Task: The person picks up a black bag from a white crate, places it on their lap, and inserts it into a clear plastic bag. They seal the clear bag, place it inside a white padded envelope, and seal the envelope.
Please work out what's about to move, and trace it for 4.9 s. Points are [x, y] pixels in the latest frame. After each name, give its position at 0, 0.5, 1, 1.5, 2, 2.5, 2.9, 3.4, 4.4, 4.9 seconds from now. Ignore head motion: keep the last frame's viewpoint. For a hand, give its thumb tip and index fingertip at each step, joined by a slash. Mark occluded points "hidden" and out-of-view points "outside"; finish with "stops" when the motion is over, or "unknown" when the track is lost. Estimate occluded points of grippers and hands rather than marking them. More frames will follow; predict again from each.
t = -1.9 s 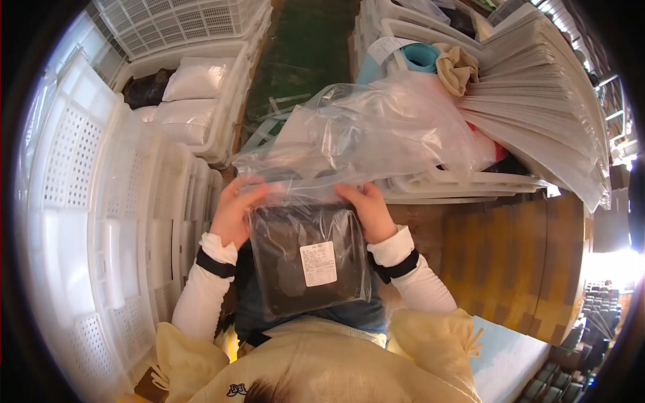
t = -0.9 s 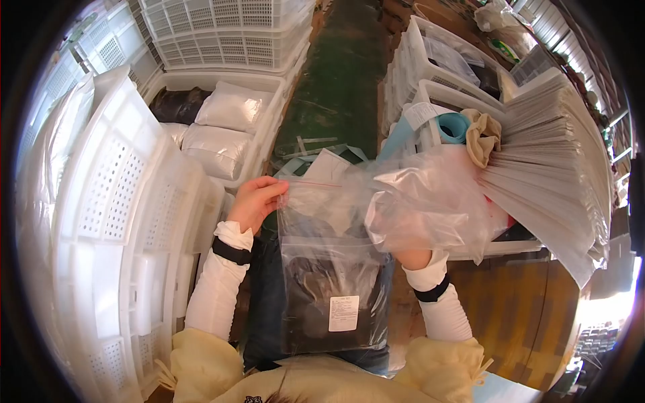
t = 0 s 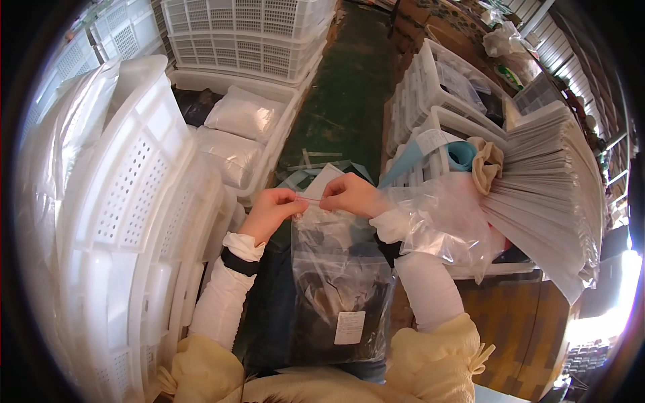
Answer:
clear zip bag containing a labeled black packet: [340, 292] [340, 292] [339, 292] [341, 294] [340, 296] [343, 301] [351, 303] [366, 316] [347, 301] [338, 312]
loose clear plastic bags: [443, 222] [443, 222] [443, 222] [443, 222] [439, 229] [441, 242] [477, 247] [474, 249] [426, 191] [426, 191]
left hand: [303, 206]/[304, 206] [308, 204]/[308, 207] [316, 206]/[315, 208] [328, 212]/[324, 206] [340, 213]/[338, 211] [346, 226]/[342, 225] [371, 230]/[373, 209] [430, 248]/[436, 207] [359, 210]/[350, 203] [370, 239]/[364, 230]
right hand: [324, 206]/[326, 207] [322, 205]/[326, 204] [332, 208]/[336, 205] [339, 216]/[341, 208] [381, 227]/[383, 211] [396, 248]/[396, 225] [444, 295]/[440, 269] [470, 281]/[491, 248] [418, 278]/[425, 261] [402, 236]/[395, 233]

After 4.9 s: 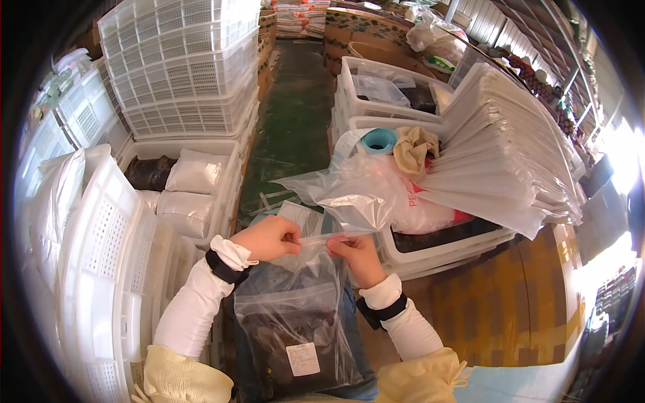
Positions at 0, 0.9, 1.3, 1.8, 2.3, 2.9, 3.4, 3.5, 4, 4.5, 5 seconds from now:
clear zip bag containing a labeled black packet: [292, 324] [296, 328] [296, 331] [296, 333] [295, 334] [295, 334] [294, 329] [295, 330] [299, 334] [304, 349] [303, 352]
left hand: [298, 252]/[293, 245] [322, 255]/[315, 247] [331, 255]/[324, 251] [320, 257]/[313, 252] [316, 258]/[311, 252] [308, 257]/[303, 252] [277, 261]/[266, 257] [266, 264]/[254, 261] [268, 307]/[270, 290] [262, 340]/[270, 334] [248, 347]/[263, 347]
right hand: [331, 242]/[327, 242] [347, 251]/[344, 250] [350, 252]/[346, 251] [338, 255]/[335, 252] [330, 256]/[326, 253] [341, 253]/[337, 253] [348, 246]/[337, 252] [352, 246]/[341, 252] [330, 308]/[325, 286] [353, 337]/[345, 331] [364, 352]/[353, 351]

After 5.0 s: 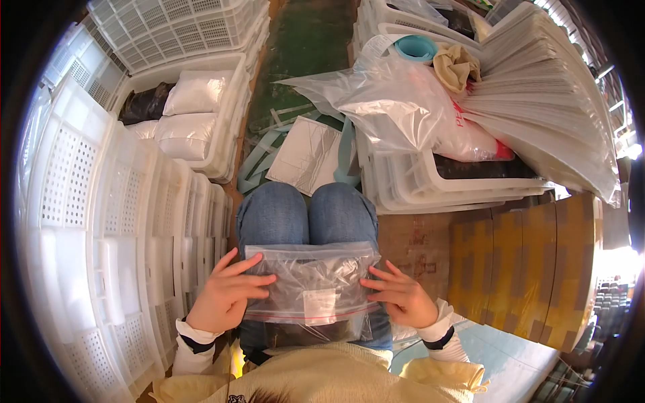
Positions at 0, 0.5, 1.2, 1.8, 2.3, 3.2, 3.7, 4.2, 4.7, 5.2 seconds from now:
clear zip bag containing a labeled black packet: [312, 293] [310, 292] [313, 290] [315, 276] [317, 286] [287, 275] [293, 255] [294, 272] [320, 304] [320, 304]
white padded envelope: [307, 155] [307, 155] [307, 155] [307, 155] [307, 155] [307, 155] [311, 150] [255, 132] [255, 197] [316, 60]
left hand: [247, 292]/[265, 292] [309, 295]/[302, 256] [302, 313]/[251, 245] [304, 292]/[269, 246] [301, 306]/[265, 249] [267, 312]/[231, 280] [258, 287]/[227, 271] [269, 296]/[235, 264] [157, 200]/[163, 194] [172, 7]/[172, 18]
right hand: [384, 300]/[372, 298] [321, 293]/[319, 257] [340, 297]/[356, 244] [347, 274]/[352, 261] [566, 148]/[558, 149] [301, 191]/[308, 186] [304, 181]/[305, 170] [341, 163]/[316, 147] [396, 238]/[408, 205] [457, 128]/[437, 120]

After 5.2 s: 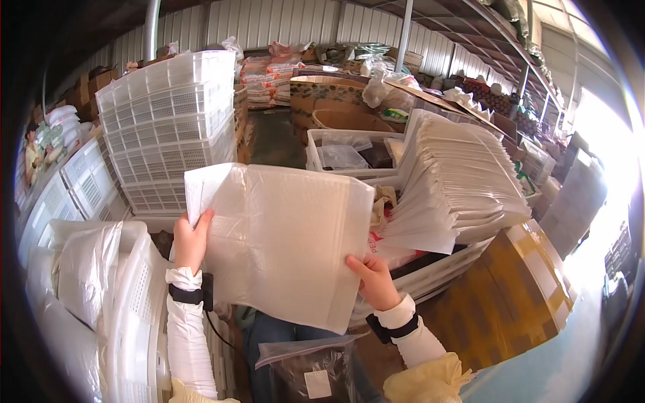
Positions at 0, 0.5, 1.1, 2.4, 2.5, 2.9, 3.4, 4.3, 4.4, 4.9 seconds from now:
clear zip bag containing a labeled black packet: [312, 373] [312, 373] [306, 370] [306, 382] [314, 383] [311, 374] [319, 335] [304, 329] [300, 329] [278, 366]
white padded envelope: [282, 245] [270, 265] [264, 280] [271, 290] [270, 290] [264, 301] [260, 301] [255, 301] [248, 290] [232, 289]
left hand: [208, 210]/[203, 212] [302, 284]/[280, 254] [244, 297]/[247, 289] [251, 315]/[251, 297] [248, 316]/[253, 300] [258, 348]/[267, 329] [267, 357]/[274, 333] [259, 336]/[238, 317] [255, 338]/[229, 315] [234, 355]/[201, 317]
right hand: [349, 261]/[341, 260] [308, 264]/[314, 266] [326, 366]/[327, 334] [339, 374]/[323, 375] [347, 371]/[327, 373] [342, 366]/[326, 364] [350, 329]/[336, 328] [333, 319]/[313, 317] [329, 313]/[304, 309] [300, 322]/[272, 313]

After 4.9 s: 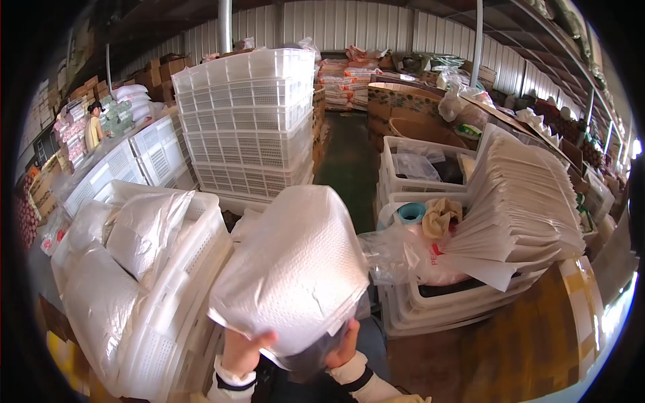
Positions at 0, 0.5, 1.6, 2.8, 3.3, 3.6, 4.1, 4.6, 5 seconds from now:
white padded envelope: [292, 270] [319, 276] [337, 290] [325, 321] [332, 323] [331, 325] [320, 329] [306, 331] [309, 332]
thin adhesive backing strip: hidden hidden hidden hidden hidden hidden [323, 289] [271, 283] [276, 275]
left hand: [278, 329]/[255, 290] [321, 364]/[301, 317] [203, 278]/[253, 273] [261, 354]/[284, 337] [286, 326]/[291, 316] [297, 321]/[297, 308] [276, 287]/[277, 285] [265, 285]/[271, 286] [271, 290]/[273, 288]
right hand: [348, 316]/[323, 302] [355, 305]/[329, 289] [354, 325]/[335, 312] [368, 319]/[360, 314] [372, 315]/[373, 303] [370, 314]/[370, 301] [337, 295]/[344, 295] [270, 285]/[269, 280] [278, 268]/[280, 266]

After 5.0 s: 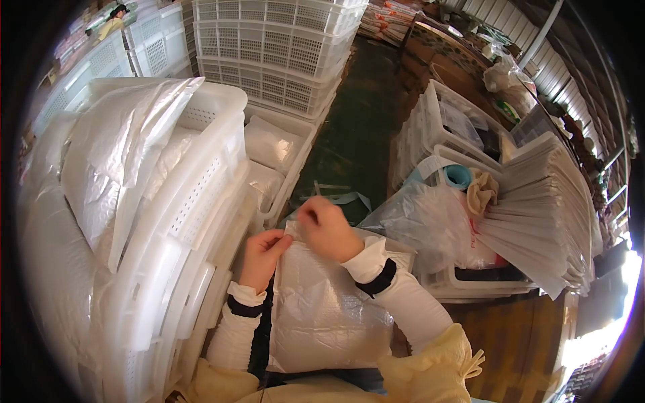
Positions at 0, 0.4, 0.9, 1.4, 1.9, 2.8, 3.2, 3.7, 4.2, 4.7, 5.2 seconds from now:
white padded envelope: [333, 302] [338, 299] [326, 296] [331, 297] [339, 304] [342, 352] [347, 351] [349, 352] [343, 353] [337, 352] [343, 352]
thin adhesive backing strip: [300, 222] [519, 156] [327, 163] hidden hidden hidden hidden hidden hidden hidden hidden
left hand: [288, 239]/[290, 237] [281, 234]/[283, 237] [289, 241]/[292, 245] [297, 246]/[298, 239] [303, 280]/[305, 258] [292, 330]/[298, 325] [291, 337]/[294, 332] [271, 359]/[268, 352] [266, 366]/[265, 359] [271, 365]/[271, 360] [291, 364]/[293, 352]
right hand: [305, 213]/[307, 210] [552, 116]/[544, 115] [328, 163]/[325, 161] [337, 165]/[332, 158] [395, 294]/[397, 284] [395, 327]/[389, 321] [402, 349]/[401, 339] [416, 362]/[419, 355] [413, 366]/[414, 363] [399, 363]/[400, 359] [385, 377]/[385, 361]

